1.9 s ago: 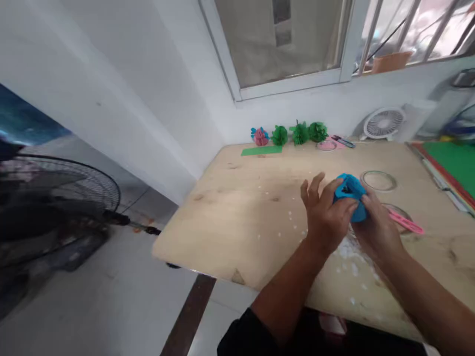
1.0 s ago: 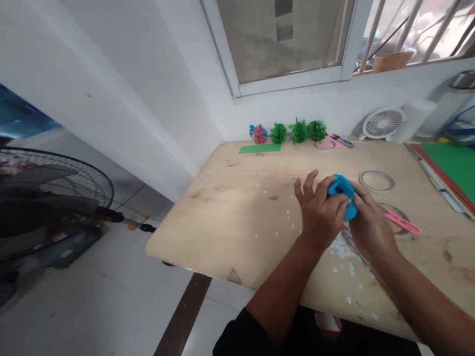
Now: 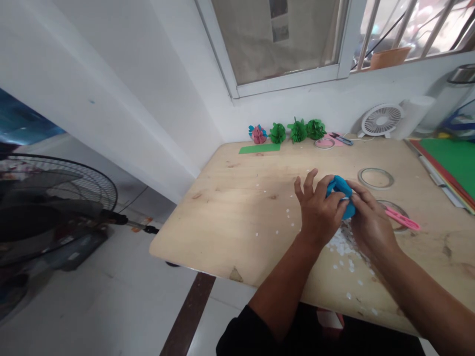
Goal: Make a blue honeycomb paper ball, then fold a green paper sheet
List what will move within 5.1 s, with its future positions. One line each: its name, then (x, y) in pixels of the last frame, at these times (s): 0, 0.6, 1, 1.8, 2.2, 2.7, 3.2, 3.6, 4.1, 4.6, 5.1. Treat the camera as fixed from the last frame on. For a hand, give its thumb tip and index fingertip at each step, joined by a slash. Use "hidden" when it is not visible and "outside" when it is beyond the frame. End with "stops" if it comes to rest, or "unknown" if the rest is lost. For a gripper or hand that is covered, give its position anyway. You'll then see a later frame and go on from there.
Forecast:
blue honeycomb paper ball: (342, 195) (342, 194) (343, 193) (343, 193) (342, 194) (340, 195) (344, 195) (353, 191) (353, 192) (349, 195) (345, 193)
left hand: (345, 199)/(342, 199) (342, 200)/(342, 203) (344, 200)/(346, 201) (342, 201)/(342, 206) (339, 202)/(342, 203) (339, 203)/(344, 201) (335, 201)/(338, 198) (331, 194)/(328, 200) (335, 200)/(339, 191) (333, 202)/(337, 201) (348, 201)/(337, 199)
right hand: (349, 192)/(346, 183) (346, 194)/(346, 185) (349, 193)/(349, 184) (348, 194)/(349, 184) (349, 193)/(346, 185) (348, 193)/(347, 186) (353, 191)/(354, 184) (365, 187)/(365, 180) (366, 187)/(367, 180) (360, 189)/(362, 182) (356, 192)/(356, 182)

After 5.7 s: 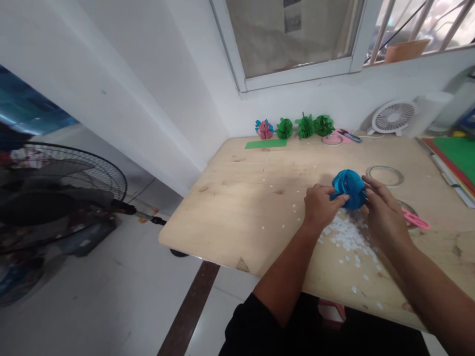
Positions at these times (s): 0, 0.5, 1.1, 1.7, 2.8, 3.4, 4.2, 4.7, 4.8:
blue honeycomb paper ball: (349, 189) (347, 190) (349, 190) (356, 192) (343, 197) (340, 195) (337, 194) stops
left hand: (348, 197)/(342, 195) (334, 193)/(337, 200) (334, 192)/(340, 188) (343, 202)/(345, 174) (328, 201)/(332, 180) (346, 203)/(323, 175) (331, 192)/(322, 169) (325, 191)/(322, 168) (326, 192)/(321, 168)

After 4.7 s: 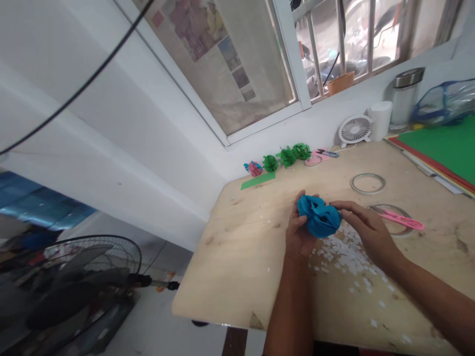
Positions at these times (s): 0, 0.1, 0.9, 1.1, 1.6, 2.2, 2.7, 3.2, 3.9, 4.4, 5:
left hand: (307, 217)/(304, 194) (308, 218)/(303, 193) (316, 224)/(306, 194) (317, 225)/(307, 195) (318, 224)/(307, 194) (314, 223)/(304, 195) (318, 226)/(308, 196) (324, 228)/(313, 197) (318, 225)/(307, 195) (319, 225)/(307, 196) (323, 225)/(310, 196)
right hand: (339, 210)/(330, 208) (338, 210)/(330, 210) (334, 217)/(331, 218) (335, 217)/(333, 220) (336, 216)/(332, 217) (333, 226)/(327, 213) (338, 220)/(331, 215) (339, 221)/(336, 222) (334, 228)/(327, 219) (335, 225)/(328, 218) (335, 221)/(331, 221)

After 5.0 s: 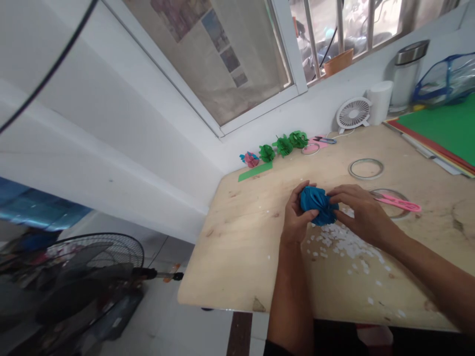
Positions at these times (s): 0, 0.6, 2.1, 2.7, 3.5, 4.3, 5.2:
left hand: (321, 212)/(308, 184) (322, 215)/(309, 184) (308, 211)/(301, 183) (303, 212)/(300, 183) (309, 210)/(301, 183) (315, 212)/(306, 184) (321, 208)/(310, 183)
right hand: (334, 207)/(329, 207) (334, 207)/(331, 210) (337, 202)/(329, 195) (331, 205)/(326, 203) (333, 211)/(325, 205) (331, 210)/(327, 209) (334, 207)/(333, 212)

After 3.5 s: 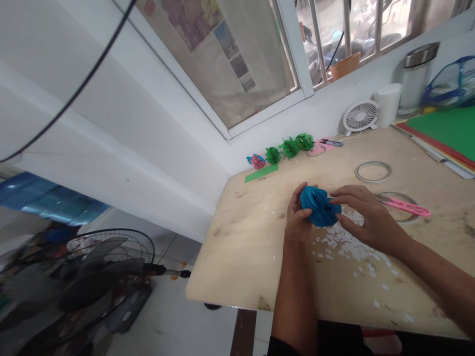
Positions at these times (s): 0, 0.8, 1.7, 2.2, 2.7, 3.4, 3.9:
blue honeycomb paper ball: (320, 207) (323, 208) (328, 204) (329, 203) (327, 204) (329, 202) (329, 200)
left hand: (314, 211)/(306, 185) (321, 213)/(311, 185) (326, 209)/(315, 185) (326, 199)/(322, 188) (328, 198)/(318, 190) (327, 201)/(320, 196) (325, 203)/(324, 197)
right hand: (338, 213)/(330, 206) (336, 211)/(333, 211) (340, 209)/(338, 214) stops

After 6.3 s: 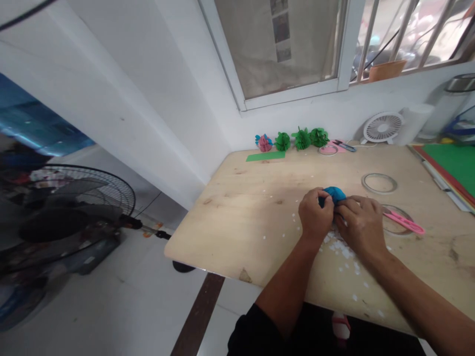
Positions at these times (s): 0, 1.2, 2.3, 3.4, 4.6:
blue honeycomb paper ball: (334, 199) (334, 200) (334, 199) (333, 209) (331, 209)
right hand: (336, 210)/(335, 214) (336, 210)/(335, 213) (334, 208)/(333, 213) (341, 206)/(337, 198) (340, 208)/(337, 200)

